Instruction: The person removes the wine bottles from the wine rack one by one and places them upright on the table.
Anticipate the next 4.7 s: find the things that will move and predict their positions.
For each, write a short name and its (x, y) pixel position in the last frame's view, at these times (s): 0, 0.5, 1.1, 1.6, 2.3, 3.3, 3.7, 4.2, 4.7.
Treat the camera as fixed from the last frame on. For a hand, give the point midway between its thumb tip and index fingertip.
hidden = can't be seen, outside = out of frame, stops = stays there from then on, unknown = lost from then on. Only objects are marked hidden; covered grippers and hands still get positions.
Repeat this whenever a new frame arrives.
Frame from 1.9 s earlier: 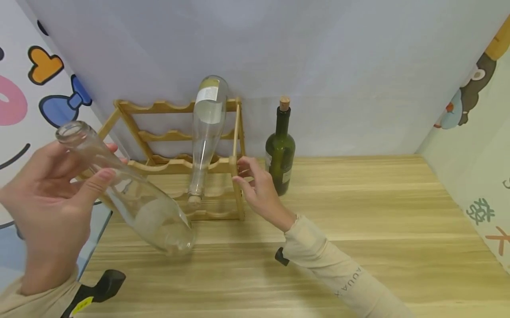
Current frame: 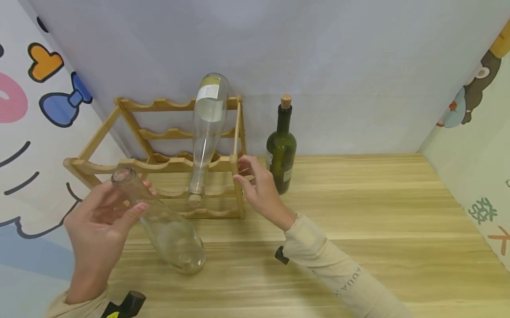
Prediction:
left hand: (144, 188) (146, 191) (148, 199) (146, 199) (112, 181) (68, 171) (73, 162) (95, 159) (95, 159)
right hand: (234, 168) (234, 168) (234, 168) (233, 169) (237, 170) (209, 200) (189, 208) (166, 216) (151, 214)

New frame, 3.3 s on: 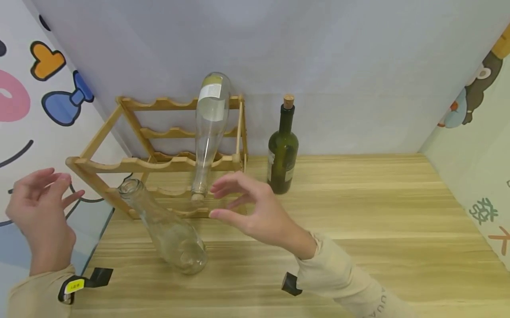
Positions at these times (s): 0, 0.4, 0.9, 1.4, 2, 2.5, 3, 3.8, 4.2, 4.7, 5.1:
clear glass bottle without cork: (170, 233) (170, 233) (170, 233) (167, 231) (166, 230) (166, 232) (174, 238) (199, 236) (207, 233) (218, 232) (225, 228)
left hand: (71, 170) (76, 161) (97, 158) stops
right hand: (212, 199) (193, 207) (170, 215) (155, 213) (156, 218) (152, 221) (159, 226) (183, 227) (192, 225) (203, 221) (213, 219)

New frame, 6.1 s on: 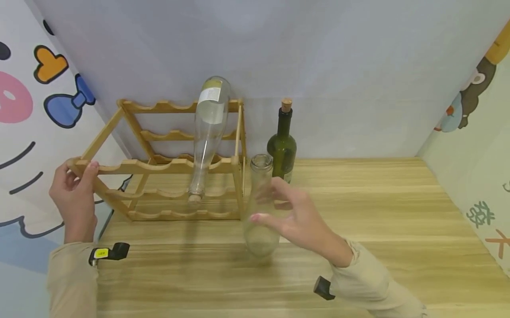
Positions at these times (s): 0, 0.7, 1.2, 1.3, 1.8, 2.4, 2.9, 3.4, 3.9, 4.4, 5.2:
clear glass bottle without cork: (261, 212) (292, 199) (305, 192) (308, 188) (325, 173) (330, 160) (330, 153) stops
right hand: (251, 204) (284, 188) (302, 176) (305, 173) (322, 157) (327, 140) (327, 133) (325, 132) (323, 136) stops

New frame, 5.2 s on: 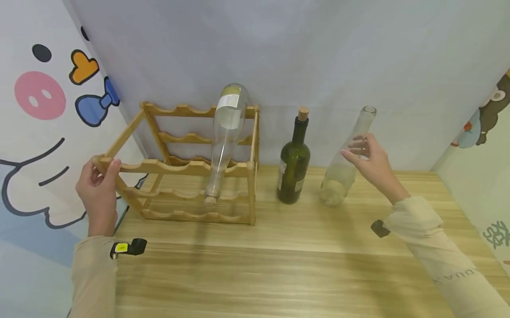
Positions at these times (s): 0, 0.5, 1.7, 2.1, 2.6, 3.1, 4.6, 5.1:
left hand: (118, 159) (120, 158) (116, 154) (147, 149) (173, 156) (200, 166) (224, 166) (215, 154)
right hand: (338, 146) (353, 147) (318, 159) (300, 162) (274, 164) (253, 168) (245, 170) (245, 170)

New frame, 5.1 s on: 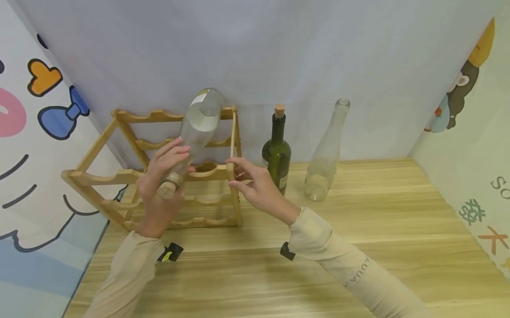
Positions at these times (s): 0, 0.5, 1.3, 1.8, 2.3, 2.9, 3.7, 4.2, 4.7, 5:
clear corked bottle with label: (194, 134) (184, 127) (161, 127) (150, 126) (137, 120) (135, 125) hidden hidden (167, 177) (178, 192)
left hand: (190, 158) (174, 143) (143, 131) (119, 118) (91, 103) (68, 94) unknown

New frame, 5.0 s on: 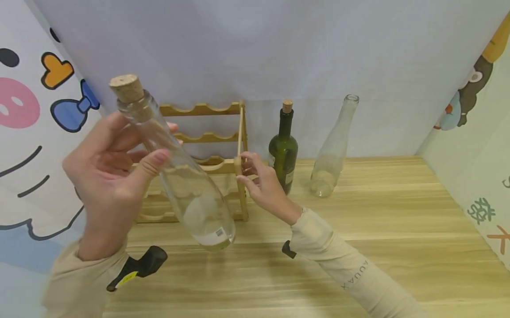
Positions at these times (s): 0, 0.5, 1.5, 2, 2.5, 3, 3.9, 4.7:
clear corked bottle with label: (189, 184) (198, 200) (212, 219) (216, 226) (215, 228) stops
left hand: (163, 129) (179, 151) (201, 176) (207, 186) (206, 193) (207, 199) (177, 184) (109, 159)
right hand: (235, 166) (236, 165) (236, 166) (236, 165) (237, 165) (236, 165) (241, 169) (237, 191)

